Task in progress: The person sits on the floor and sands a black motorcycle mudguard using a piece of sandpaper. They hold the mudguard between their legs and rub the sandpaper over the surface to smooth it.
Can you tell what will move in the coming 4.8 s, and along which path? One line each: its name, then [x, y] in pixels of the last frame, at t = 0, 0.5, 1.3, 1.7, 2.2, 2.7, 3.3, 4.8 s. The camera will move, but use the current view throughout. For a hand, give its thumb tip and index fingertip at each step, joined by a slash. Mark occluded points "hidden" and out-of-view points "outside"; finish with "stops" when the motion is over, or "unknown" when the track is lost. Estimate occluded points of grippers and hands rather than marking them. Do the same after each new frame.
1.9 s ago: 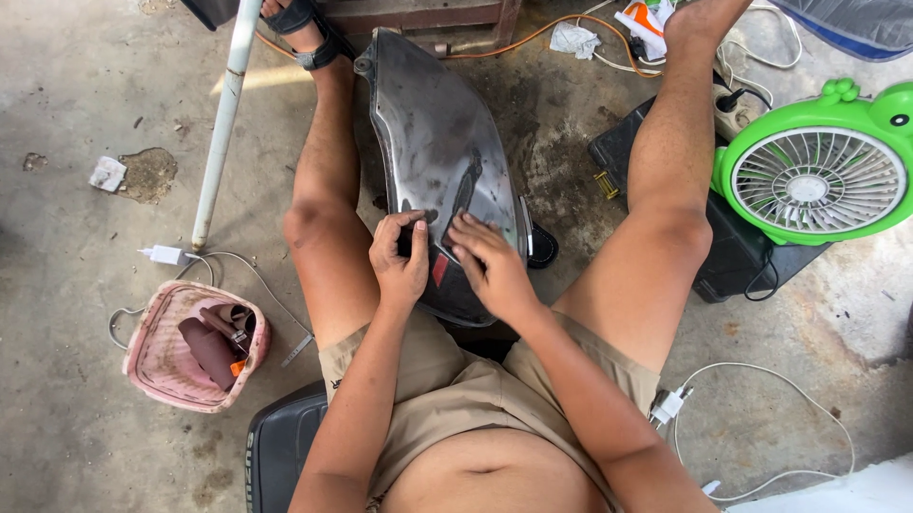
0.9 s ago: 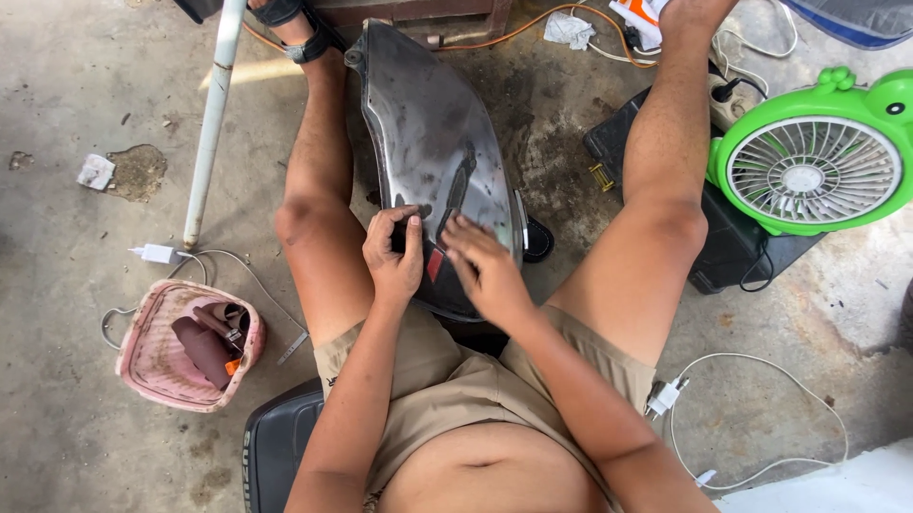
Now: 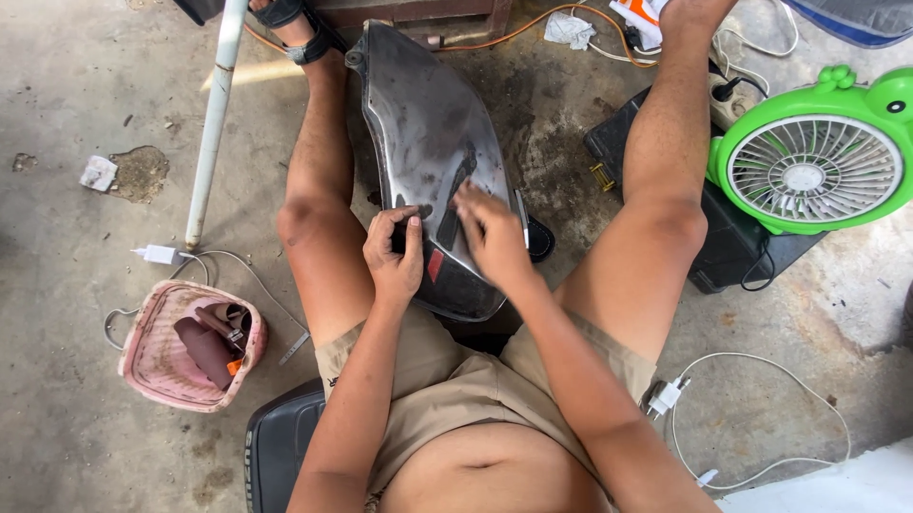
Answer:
right hand: [461, 207]/[452, 196] [463, 199]/[455, 187] [462, 186]/[457, 175] [450, 222]/[443, 206] [446, 229]/[437, 216] [449, 227]/[441, 217] [460, 183]/[455, 174] [465, 180]/[458, 172]

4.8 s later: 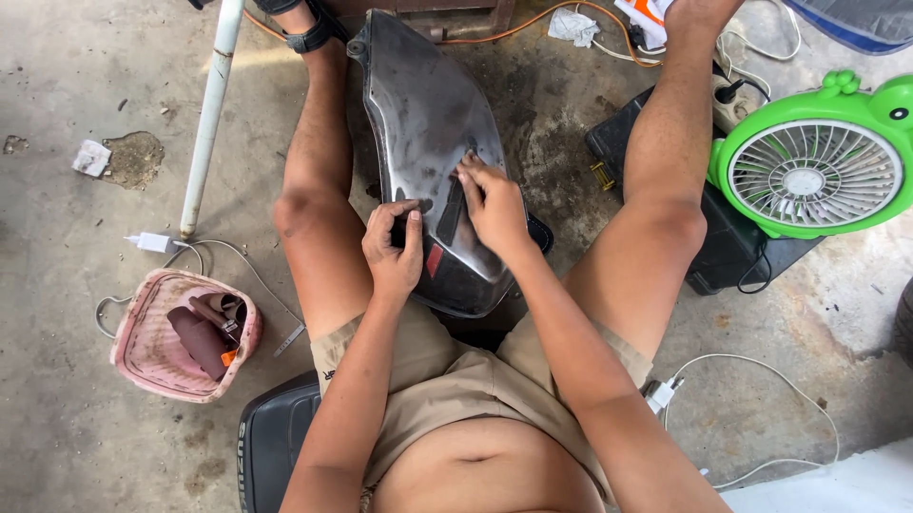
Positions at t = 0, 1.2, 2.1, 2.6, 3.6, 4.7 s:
reddish-brown sandpaper piece: [469, 164] [452, 216] hidden hidden [457, 214] [458, 209]
right hand: [464, 176]/[457, 168] [444, 239]/[435, 228] [450, 227]/[440, 218] [448, 233]/[439, 220] [450, 238]/[443, 225] [448, 230]/[440, 218]

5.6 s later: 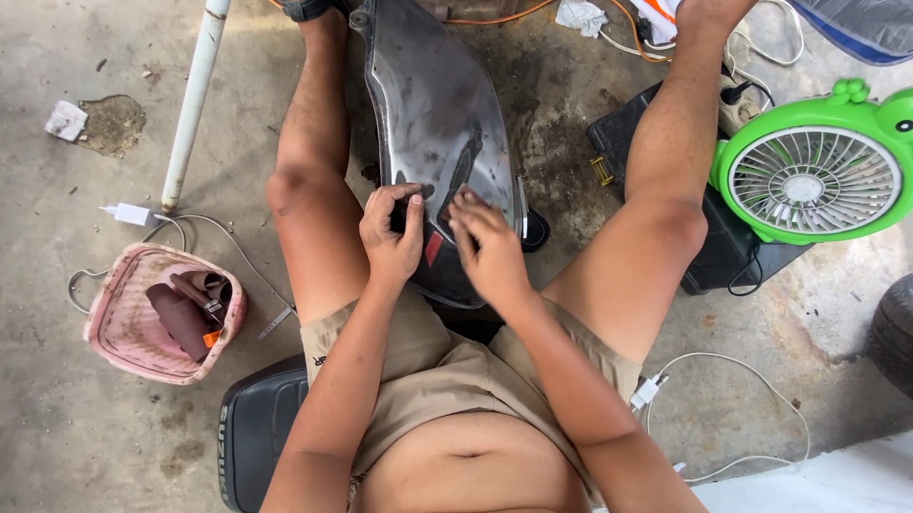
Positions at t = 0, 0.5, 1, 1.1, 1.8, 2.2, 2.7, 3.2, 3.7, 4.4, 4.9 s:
reddish-brown sandpaper piece: [462, 197] [460, 201] [463, 195] [463, 193] [477, 140] hidden hidden hidden hidden [474, 133] [477, 136]
right hand: [451, 222]/[446, 208] [450, 227]/[445, 214] [454, 210]/[447, 196] [455, 219]/[449, 205] [468, 151]/[465, 143] [451, 194]/[450, 187] [452, 195]/[448, 184] [447, 195]/[446, 186] [452, 206]/[450, 191] [467, 139]/[460, 132] [469, 143]/[466, 133]

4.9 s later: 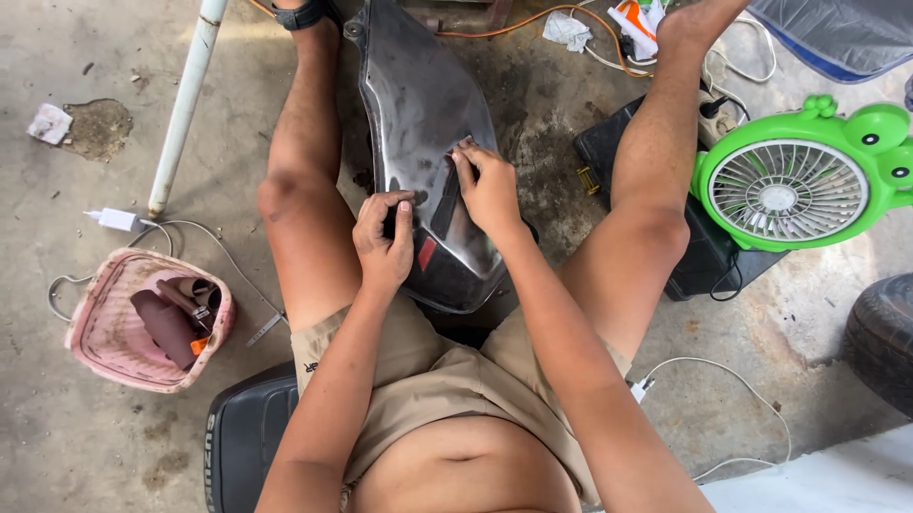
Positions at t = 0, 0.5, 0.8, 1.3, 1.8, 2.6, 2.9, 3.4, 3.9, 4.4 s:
reddish-brown sandpaper piece: [465, 147] [464, 152] [501, 186] [491, 218] [493, 212] hidden hidden hidden hidden hidden
left hand: [403, 202]/[413, 196] [403, 202]/[413, 198] [403, 203]/[409, 200] [404, 206]/[409, 203] [401, 207]/[407, 205] [410, 205]/[413, 202] [408, 202]/[412, 196] [309, 395]/[484, 359] outside outside
right hand: [458, 153]/[455, 144] [454, 163]/[453, 156] [526, 162]/[513, 164] [495, 207]/[499, 192] [497, 203]/[507, 184] [438, 225]/[452, 186] [429, 228]/[451, 188] [461, 269]/[458, 189] outside outside

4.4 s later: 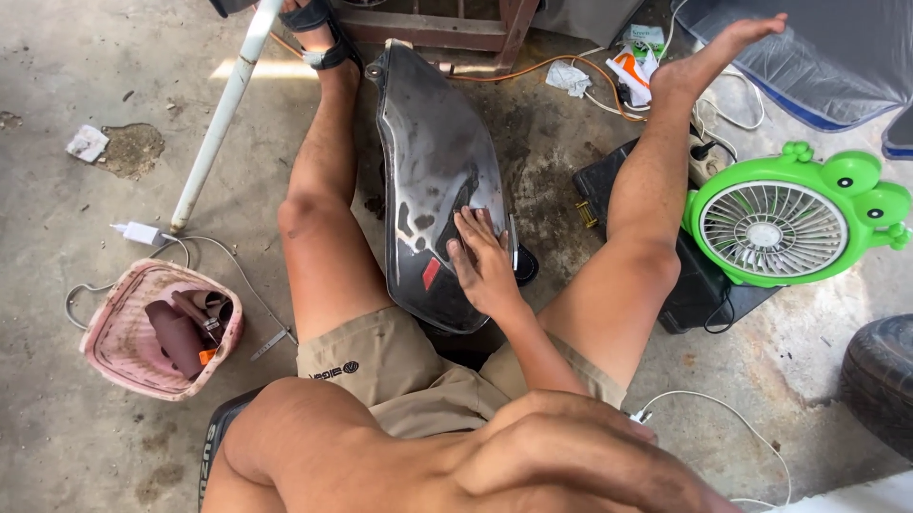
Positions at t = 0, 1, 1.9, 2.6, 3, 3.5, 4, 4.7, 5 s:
left hand: outside [423, 218]/[430, 222] [419, 215]/[432, 221] [413, 215]/[433, 219] [411, 213]/[430, 218] [409, 214]/[427, 219] [406, 215]/[427, 219] [402, 221]/[423, 225] [401, 222]/[422, 225]
right hand: [775, 39]/[783, 14] [438, 270]/[450, 234] [431, 258]/[455, 225] [440, 236]/[457, 209] [430, 277]/[454, 236] [424, 279]/[451, 237] [422, 287]/[449, 239] [433, 227]/[453, 200] [418, 265]/[447, 225]

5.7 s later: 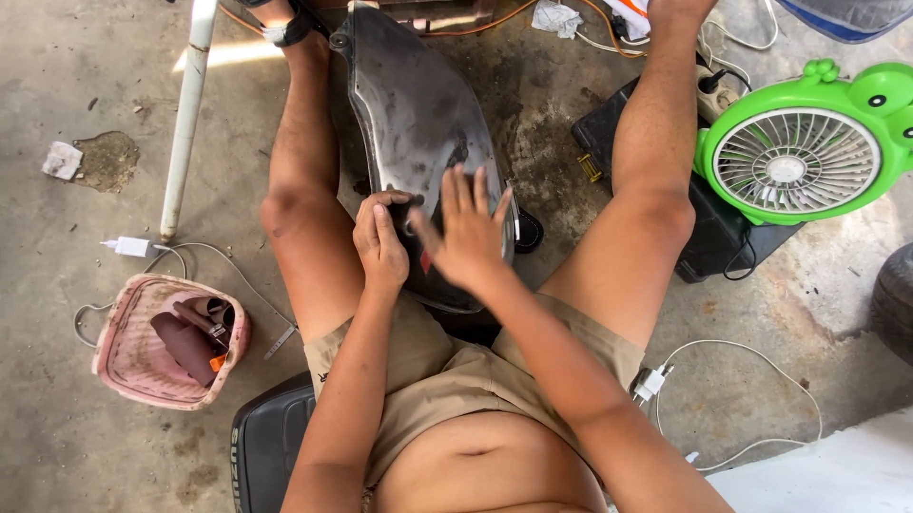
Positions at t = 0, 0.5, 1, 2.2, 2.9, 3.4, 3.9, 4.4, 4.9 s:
reddish-brown sandpaper piece: hidden hidden hidden [467, 246] [516, 223] [503, 234] [507, 225] [461, 182] [460, 147]
right hand: [411, 212]/[448, 174] [419, 190]/[455, 157] [422, 218]/[439, 183] [455, 276]/[446, 233] [541, 222]/[544, 207] [526, 226]/[521, 207] [506, 240]/[517, 211] [481, 196]/[462, 183] [476, 180]/[447, 164]

